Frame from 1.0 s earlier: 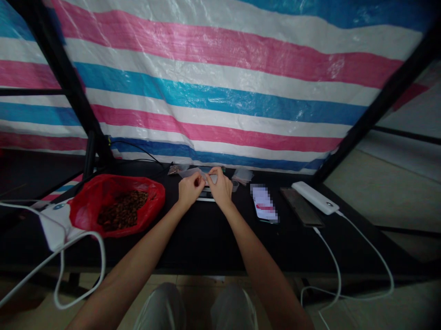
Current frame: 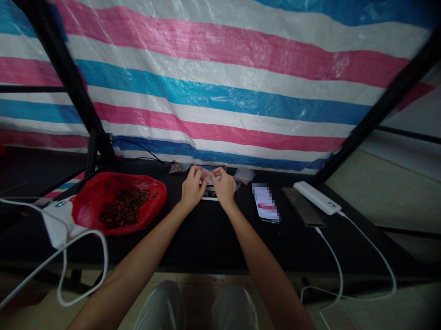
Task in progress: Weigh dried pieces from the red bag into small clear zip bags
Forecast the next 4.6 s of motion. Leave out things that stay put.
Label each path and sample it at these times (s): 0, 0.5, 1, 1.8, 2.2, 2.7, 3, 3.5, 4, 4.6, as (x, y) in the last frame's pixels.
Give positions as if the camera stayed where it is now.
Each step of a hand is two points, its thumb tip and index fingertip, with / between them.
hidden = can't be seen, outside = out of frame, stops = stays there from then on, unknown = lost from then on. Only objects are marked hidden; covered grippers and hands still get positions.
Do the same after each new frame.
small clear plastic cup: (237, 185) (237, 185) (237, 185) (237, 185) (237, 185) (236, 184) (236, 184) (235, 183) (226, 170) hidden
red plastic bag of dried pieces: (121, 204) (121, 204) (121, 204) (121, 204) (121, 204) (121, 204) (121, 204) (121, 204) (121, 204) (130, 202)
left hand: (203, 179)/(205, 177) (214, 187)/(213, 170) (215, 188)/(211, 169) (212, 186)/(209, 171) (211, 186)/(209, 171) (210, 181)/(209, 166) (210, 179)/(208, 166) (217, 177)/(215, 160) (111, 232)/(122, 222) (119, 222)/(102, 221)
right hand: (211, 173)/(212, 173) (211, 173)/(210, 177) (212, 174)/(210, 176) (208, 175)/(207, 177) (209, 173)/(208, 176) (210, 175)/(208, 175) (217, 172)/(214, 170) (234, 187)/(236, 175) (221, 174)/(225, 165) (140, 193)/(132, 189)

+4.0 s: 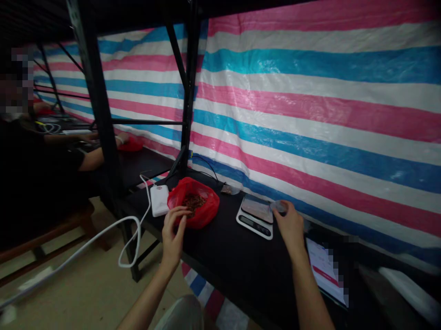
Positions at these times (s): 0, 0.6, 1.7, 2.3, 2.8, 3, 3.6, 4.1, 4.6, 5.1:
small clear plastic cup: (280, 207) hidden (205, 195) (280, 208) (284, 208) (282, 206) (275, 204) (276, 205) (289, 208) (266, 204)
left hand: (188, 218)/(194, 215) (185, 214)/(175, 209) (189, 219)/(181, 207) (259, 212)/(266, 204) (268, 211)/(269, 200) (267, 211)/(268, 200) (270, 214)/(269, 202) (270, 214)/(271, 204) (271, 208)/(270, 191) (192, 223)/(196, 213)
right hand: (272, 209)/(278, 202) (201, 199)/(197, 194) (206, 201)/(206, 191) (278, 209)/(281, 201) (280, 208)/(288, 204) (277, 207)/(283, 201) (275, 208)/(273, 199) (277, 212)/(270, 201) (286, 210)/(290, 206) (268, 208)/(270, 198)

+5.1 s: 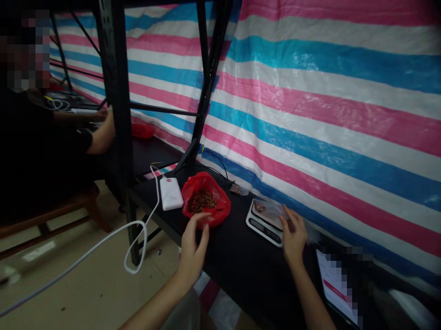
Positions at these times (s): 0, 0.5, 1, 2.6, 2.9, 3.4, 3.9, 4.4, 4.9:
small clear zip bag: (269, 211) (269, 211) (269, 211) hidden (270, 203) (269, 200) (269, 202) (272, 203) (278, 216)
small clear plastic cup: (283, 212) (212, 191) (204, 197) (288, 209) (289, 206) (285, 203) (283, 204) (292, 206) (295, 209)
left hand: (208, 225)/(212, 214) (193, 216)/(190, 202) (197, 205)/(189, 194) unknown
right hand: (283, 215)/(285, 205) (212, 195)/(207, 186) (209, 198)/(205, 196) (288, 209)/(292, 205) (289, 208)/(295, 204) (286, 207)/(287, 200) (283, 206)/(286, 199) (296, 209)/(299, 201) (302, 211)/(302, 203)

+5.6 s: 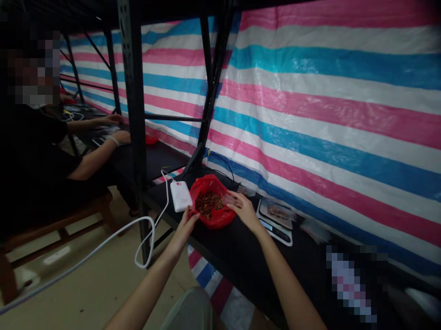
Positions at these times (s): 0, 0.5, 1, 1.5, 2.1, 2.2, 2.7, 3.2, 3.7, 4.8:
small clear plastic cup: (228, 199) (212, 203) (213, 198) (294, 202) (310, 211) (309, 210) (313, 211) (312, 210) (313, 217) (303, 239)
left hand: (198, 211)/(192, 203) (207, 212)/(195, 200) (211, 208)/(197, 198) (238, 245)/(249, 241) (291, 221)/(294, 210) (290, 219)/(293, 210) (294, 213)/(292, 202) (299, 220)/(295, 207) (292, 211)/(292, 202) (267, 198)/(271, 197)
right hand: (228, 205)/(228, 193) (217, 208)/(209, 202) (216, 206)/(213, 195) (291, 207)/(298, 202) (312, 214)/(311, 208) (311, 213)/(309, 208) (310, 212)/(310, 207) (310, 211)/(307, 200) (310, 217)/(313, 218) (306, 246)/(302, 219)

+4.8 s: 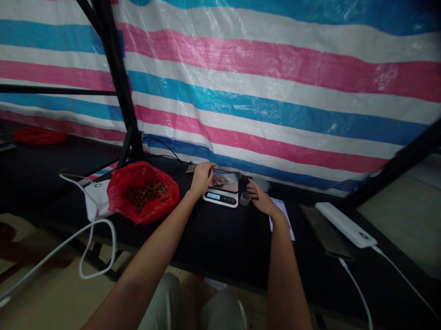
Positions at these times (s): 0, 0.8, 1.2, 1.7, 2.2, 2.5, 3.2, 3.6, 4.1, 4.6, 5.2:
small clear zip bag: (223, 180) (228, 181) (229, 182) (228, 181) (226, 173) (221, 168) (225, 178) (220, 180) stops
small clear plastic cup: (245, 198) (245, 198) (245, 198) (245, 198) (245, 198) (245, 198) (246, 197) (243, 183) (149, 187) (139, 194) (164, 179)
red plastic bag of dried pieces: (143, 192) (143, 192) (143, 192) (143, 192) (143, 192) (143, 192) (143, 192) (143, 192) (149, 194) (156, 190) (136, 194)
left hand: (212, 170)/(216, 168) (232, 186)/(228, 172) (233, 190)/(230, 177) (234, 187)/(233, 176) (231, 175)/(228, 167) (227, 170)/(224, 161) (219, 167)/(221, 165) (149, 209)/(155, 201) (129, 205)/(124, 201) (130, 200)/(142, 192) (136, 223)/(98, 216)
right hand: (251, 202)/(247, 180) (249, 191)/(246, 191) (246, 179)/(245, 179) (235, 180)/(233, 180) (241, 175)/(237, 170) (245, 180)/(241, 177) (241, 204)/(241, 194) (238, 188)/(243, 179) (158, 191)/(152, 183) (155, 193)/(143, 193) (170, 185)/(174, 174)

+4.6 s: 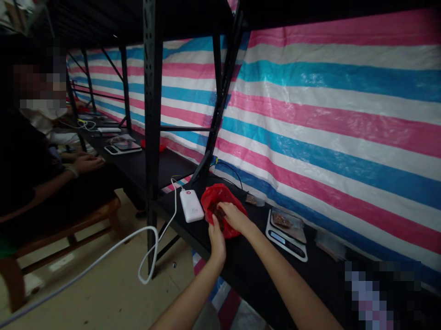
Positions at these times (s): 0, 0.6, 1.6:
small clear zip bag: (286, 223) (286, 223) (293, 215)
small clear plastic cup: (220, 211) (247, 206) (322, 221)
left hand: (212, 213)/(215, 208) (227, 237)/(208, 221) (306, 222)/(300, 211)
right hand: (225, 213)/(216, 209) (245, 212)/(246, 202) (322, 226)/(323, 217)

